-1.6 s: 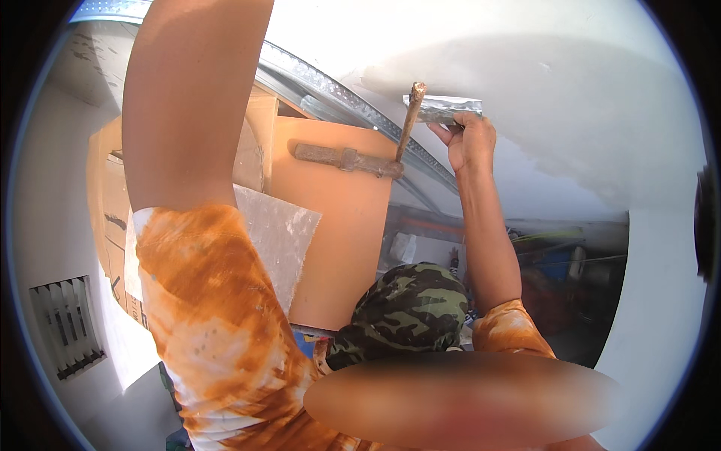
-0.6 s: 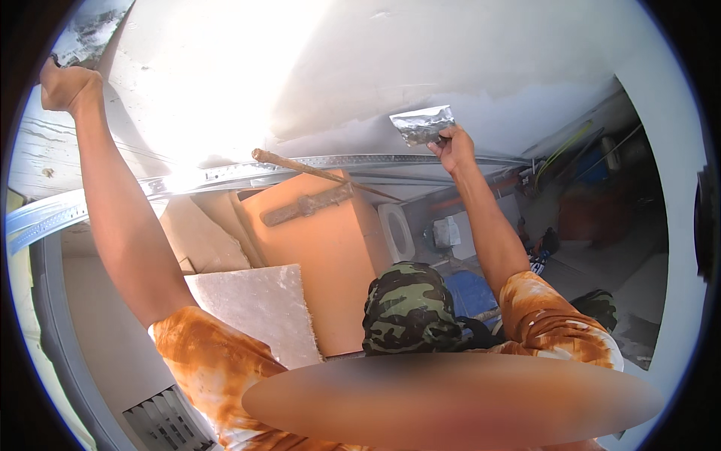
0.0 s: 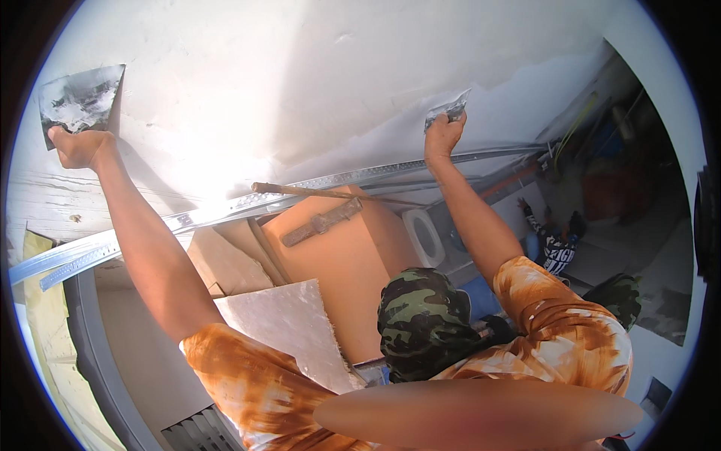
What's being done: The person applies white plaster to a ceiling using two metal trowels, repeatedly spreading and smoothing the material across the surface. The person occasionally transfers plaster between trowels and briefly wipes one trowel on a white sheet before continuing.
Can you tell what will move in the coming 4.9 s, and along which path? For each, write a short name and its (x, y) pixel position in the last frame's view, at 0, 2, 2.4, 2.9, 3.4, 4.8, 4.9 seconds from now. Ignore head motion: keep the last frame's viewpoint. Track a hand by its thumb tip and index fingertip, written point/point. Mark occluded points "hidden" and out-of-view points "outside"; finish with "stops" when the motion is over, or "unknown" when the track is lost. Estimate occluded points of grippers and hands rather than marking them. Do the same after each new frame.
large metal plastering trowel: (81, 101) hidden (88, 102) (404, 153) (355, 161) (86, 131) (80, 131)
small metal plastering trowel: (447, 110) (388, 96) (478, 144) (535, 170) (430, 195) (395, 97) (362, 120)
right hand: (441, 113)/(454, 106) (386, 120)/(397, 94) (490, 142)/(482, 133) (548, 198)/(544, 159) (458, 211)/(423, 201) (393, 114)/(405, 87) (360, 143)/(362, 114)

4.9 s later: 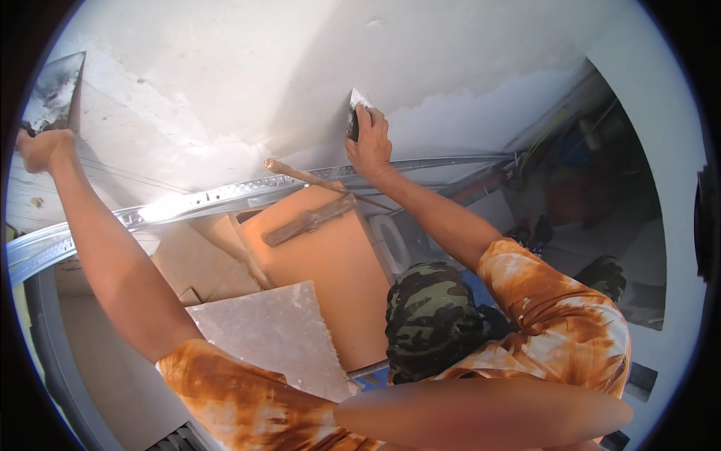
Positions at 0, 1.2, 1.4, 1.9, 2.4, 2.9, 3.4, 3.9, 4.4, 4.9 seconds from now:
large metal plastering trowel: (55, 96) (298, 186) (163, 124) (93, 60) (85, 61) (86, 64) (85, 67) (86, 74) (85, 76) (75, 75)
small metal plastering trowel: (358, 112) (410, 149) (374, 181) (383, 22) (380, 15) (430, 51) (339, 92) (412, 24) (480, 64) (325, 104)
right hand: (354, 135)/(359, 106) (444, 163)/(386, 140) (406, 177)/(364, 162) (368, 40)/(389, 19) (368, 39)/(384, 12) (418, 64)/(439, 49) (353, 113)/(326, 102) (427, 41)/(398, 37) (481, 67)/(477, 59) (329, 130)/(312, 102)

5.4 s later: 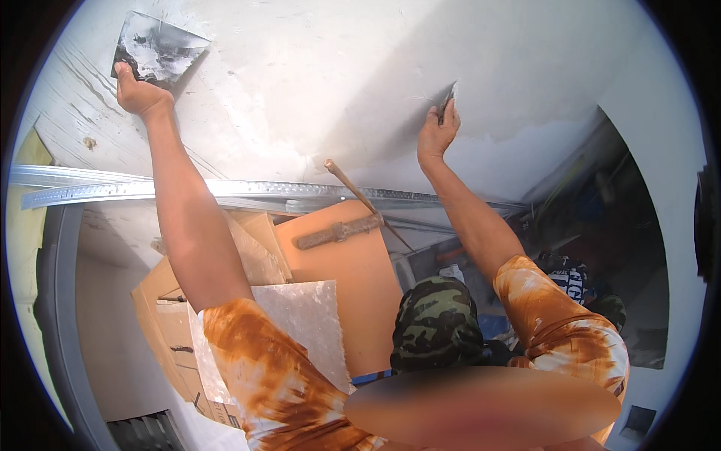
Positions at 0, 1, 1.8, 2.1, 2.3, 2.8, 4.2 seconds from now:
large metal plastering trowel: (158, 51) (152, 57) (149, 69) (151, 70) (152, 71) (151, 63) (145, 61)
small metal plastering trowel: (447, 101) (400, 161) (404, 166) (414, 176) (384, 160) (373, 166) (453, 147)
left hand: (119, 67)/(126, 56) (114, 71)/(122, 60) (122, 70)/(132, 70) unknown
right hand: (433, 109)/(450, 97) (408, 175)/(413, 163) (406, 182)/(408, 168) (420, 175)/(416, 172) (395, 150)/(391, 150) (388, 158)/(383, 159) (451, 147)/(450, 142)

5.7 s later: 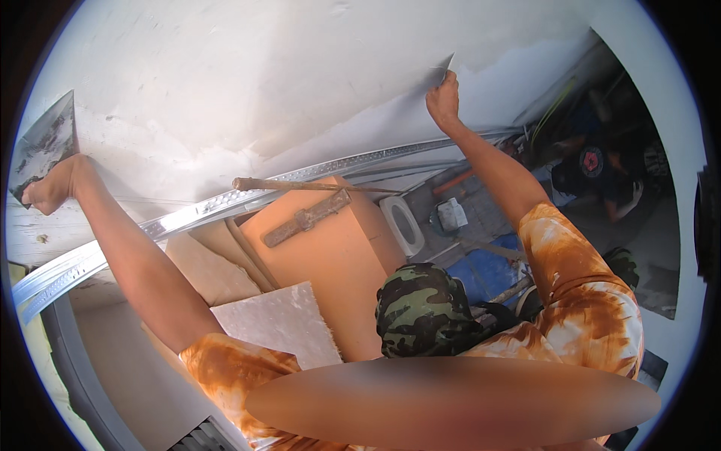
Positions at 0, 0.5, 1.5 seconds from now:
small metal plastering trowel: (446, 71) (435, 93) (378, 98)
right hand: (432, 87)/(443, 75) (428, 106)/(432, 89) (370, 121)/(384, 97)

